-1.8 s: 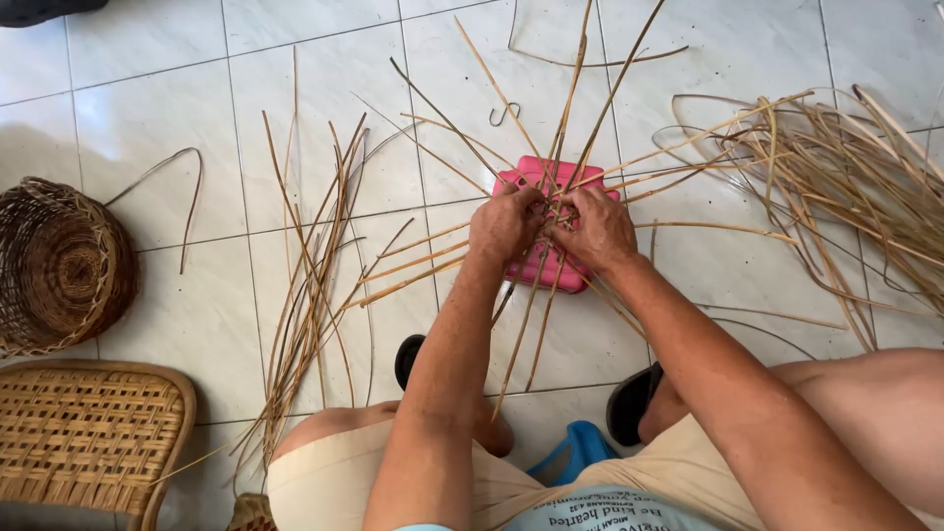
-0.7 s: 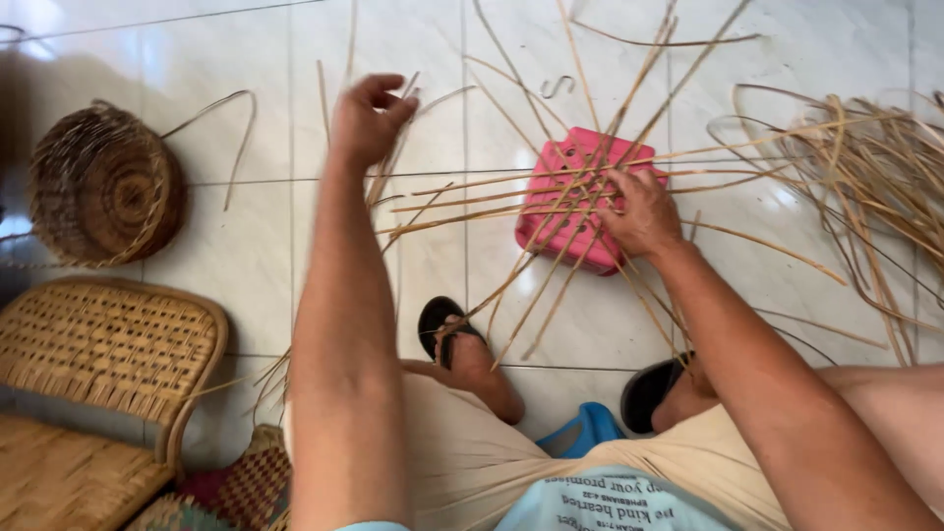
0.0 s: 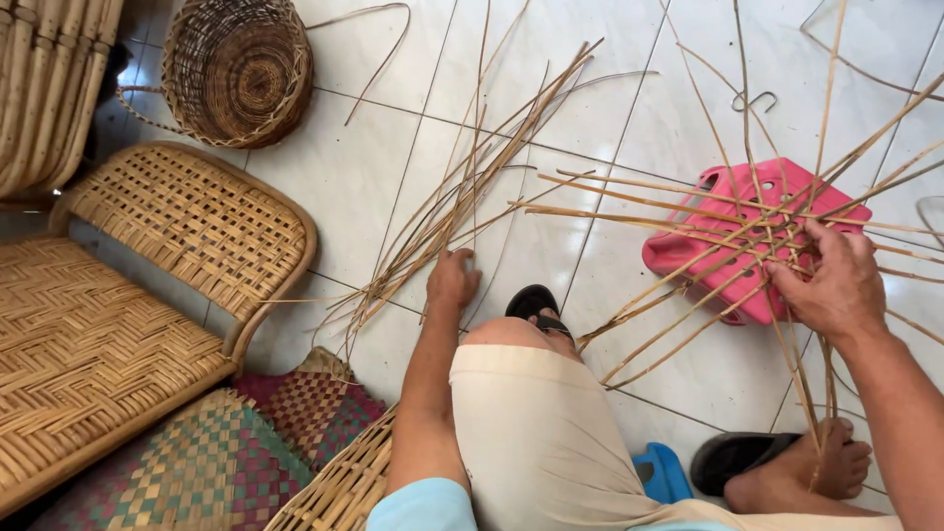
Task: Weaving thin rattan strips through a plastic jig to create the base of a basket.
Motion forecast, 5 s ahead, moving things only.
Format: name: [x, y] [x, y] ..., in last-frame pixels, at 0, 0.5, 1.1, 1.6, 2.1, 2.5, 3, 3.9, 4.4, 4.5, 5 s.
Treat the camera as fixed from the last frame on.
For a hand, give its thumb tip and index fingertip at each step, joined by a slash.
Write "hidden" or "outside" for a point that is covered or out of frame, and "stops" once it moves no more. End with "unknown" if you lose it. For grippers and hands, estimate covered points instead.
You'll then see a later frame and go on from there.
woven rattan basket base: [770, 236] [777, 244] [799, 253] [799, 253] [799, 253] [799, 253] [780, 242] [773, 247] [766, 248] [765, 246] [773, 249]
single thin rattan strip: hidden [435, 139] outside outside outside outside [935, 224] outside outside outside outside
left hand: [476, 270]/[471, 256] [434, 207]/[436, 203] [762, 150]/[772, 149] [712, 236]/[711, 236] [637, 177]/[632, 174] [775, 172]/[773, 168] [758, 197]/[759, 193] [757, 212]/[763, 203] [757, 218]/[764, 217] stops
right hand: [770, 268]/[810, 220] [785, 270]/[812, 234] [943, 216]/outside outside outside [882, 227]/[893, 207] [770, 286]/[787, 242] [755, 285]/[772, 268] [778, 235]/[798, 227] [777, 229]/[797, 225] [794, 237]/[796, 225]

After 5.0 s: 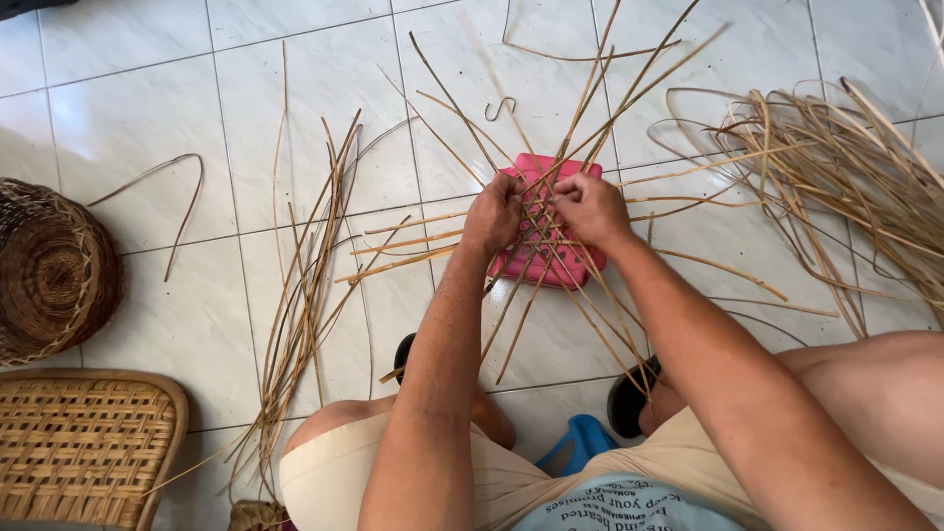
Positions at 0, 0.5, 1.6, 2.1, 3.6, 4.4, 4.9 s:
single thin rattan strip: [619, 111] [623, 92] [635, 87] [618, 135] [625, 166] [567, 178] [572, 189]
left hand: [520, 200]/[524, 193] [521, 199]/[526, 192] [516, 190]/[521, 176] [508, 194]/[519, 188] [518, 197]/[525, 195] [533, 190]/[534, 191] [537, 216]/[536, 192]
right hand: [554, 202]/[553, 191] [586, 167]/[577, 155] [572, 140]/[558, 162] [584, 147]/[584, 128] [551, 228]/[547, 186] stops

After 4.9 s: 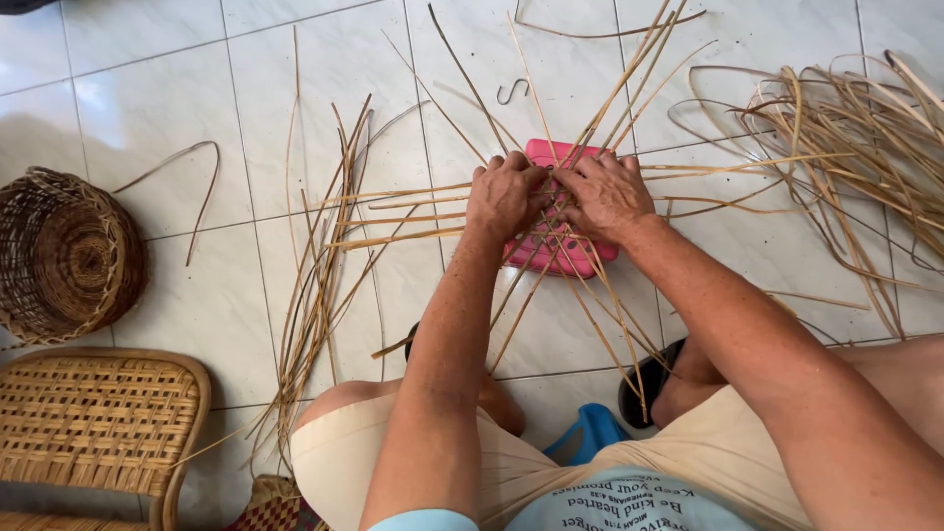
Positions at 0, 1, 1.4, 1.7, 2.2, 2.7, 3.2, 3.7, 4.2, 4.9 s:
left hand: [546, 203]/[546, 178] [547, 201]/[541, 184] [546, 203]/[543, 182] [545, 203]/[543, 181] [546, 202]/[543, 183] [546, 201]/[541, 182] [522, 203]/[516, 198] [549, 161]/[533, 148] [564, 148]/[510, 78] [566, 160]/[526, 119]
right hand: [558, 218]/[557, 175] [562, 183]/[561, 174] [560, 182]/[561, 183] [561, 179]/[560, 183] [563, 195]/[548, 173] [565, 208]/[548, 182] [569, 209]/[552, 184] [577, 213]/[556, 191] stops

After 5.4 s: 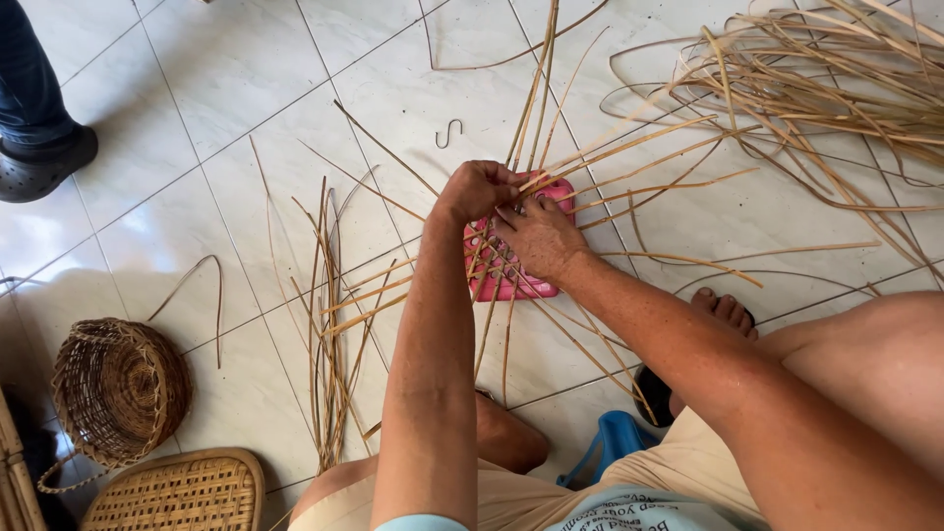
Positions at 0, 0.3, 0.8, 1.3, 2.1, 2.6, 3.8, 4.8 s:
single thin rattan strip: [528, 192] [527, 190] [523, 191] [512, 196] [513, 197] [506, 196] [510, 193] hidden
left hand: [515, 194]/[519, 184] [513, 192]/[503, 172] [490, 201]/[445, 187] [465, 242]/[457, 233] [483, 227]/[482, 211] [478, 210]/[481, 209] [487, 217]/[485, 217] [488, 216]/[482, 214]
right hand: [520, 240]/[493, 221] [521, 243]/[497, 222] [520, 241]/[497, 221] [516, 234]/[488, 210] [512, 231]/[490, 216] [512, 236]/[499, 220] [513, 232]/[504, 225] [507, 175]/[486, 164]

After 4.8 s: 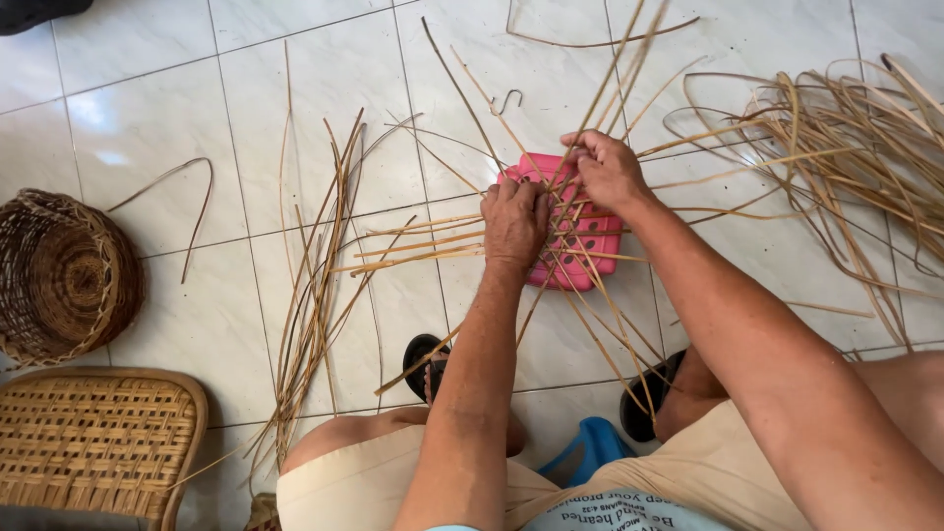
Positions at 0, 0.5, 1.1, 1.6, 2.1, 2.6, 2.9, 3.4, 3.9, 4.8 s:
woven rattan basket base: [558, 227] [551, 227] [551, 228] [547, 229] [544, 227] [559, 228] [557, 228] [558, 229] [550, 227] [535, 228]
left hand: [546, 197]/[540, 194] [547, 197]/[535, 200] [541, 194]/[537, 195] [545, 208]/[545, 193] [531, 200]/[537, 194] [556, 195]/[563, 186] [554, 210]/[558, 196] [558, 197]/[553, 193] [536, 208]/[542, 186] [494, 193]/[491, 181]
right hand: [582, 161]/[562, 144] [513, 163]/[513, 145] [556, 178]/[544, 169] [560, 210]/[550, 183] [564, 204]/[559, 200] [565, 202]/[569, 189] [566, 204]/[571, 193] [567, 205]/[572, 198] [563, 207]/[556, 197] [565, 213]/[554, 204]

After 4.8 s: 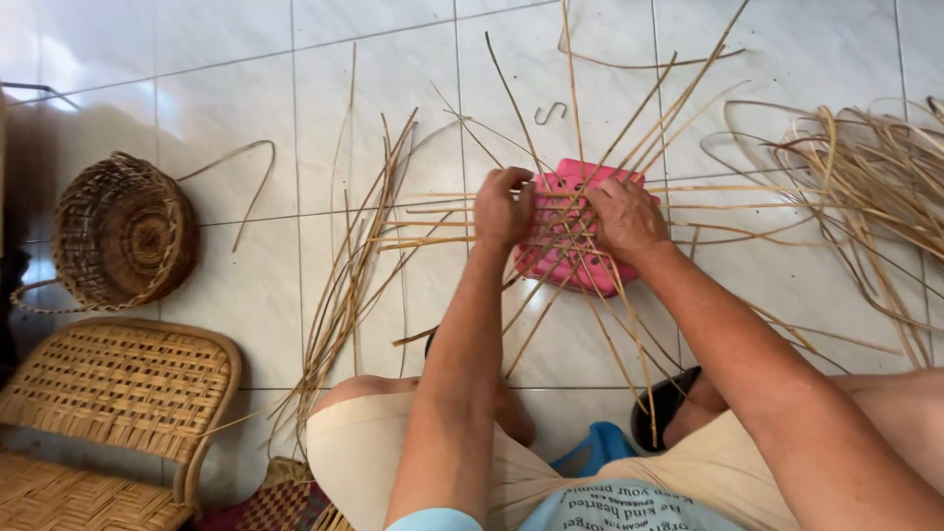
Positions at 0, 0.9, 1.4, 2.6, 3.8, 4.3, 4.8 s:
woven rattan basket base: [568, 224] [588, 228] [570, 226] [580, 229] [582, 223] stops
left hand: [533, 189]/[532, 177] [567, 232]/[564, 214] [553, 233]/[550, 207] [564, 249]/[556, 224] [580, 241]/[557, 207] [573, 239]/[552, 218] [573, 238]/[552, 203]
right hand: [598, 213]/[589, 204] [661, 177]/[655, 162] [579, 243]/[577, 192] [591, 245]/[597, 199] [588, 243]/[590, 201] stops

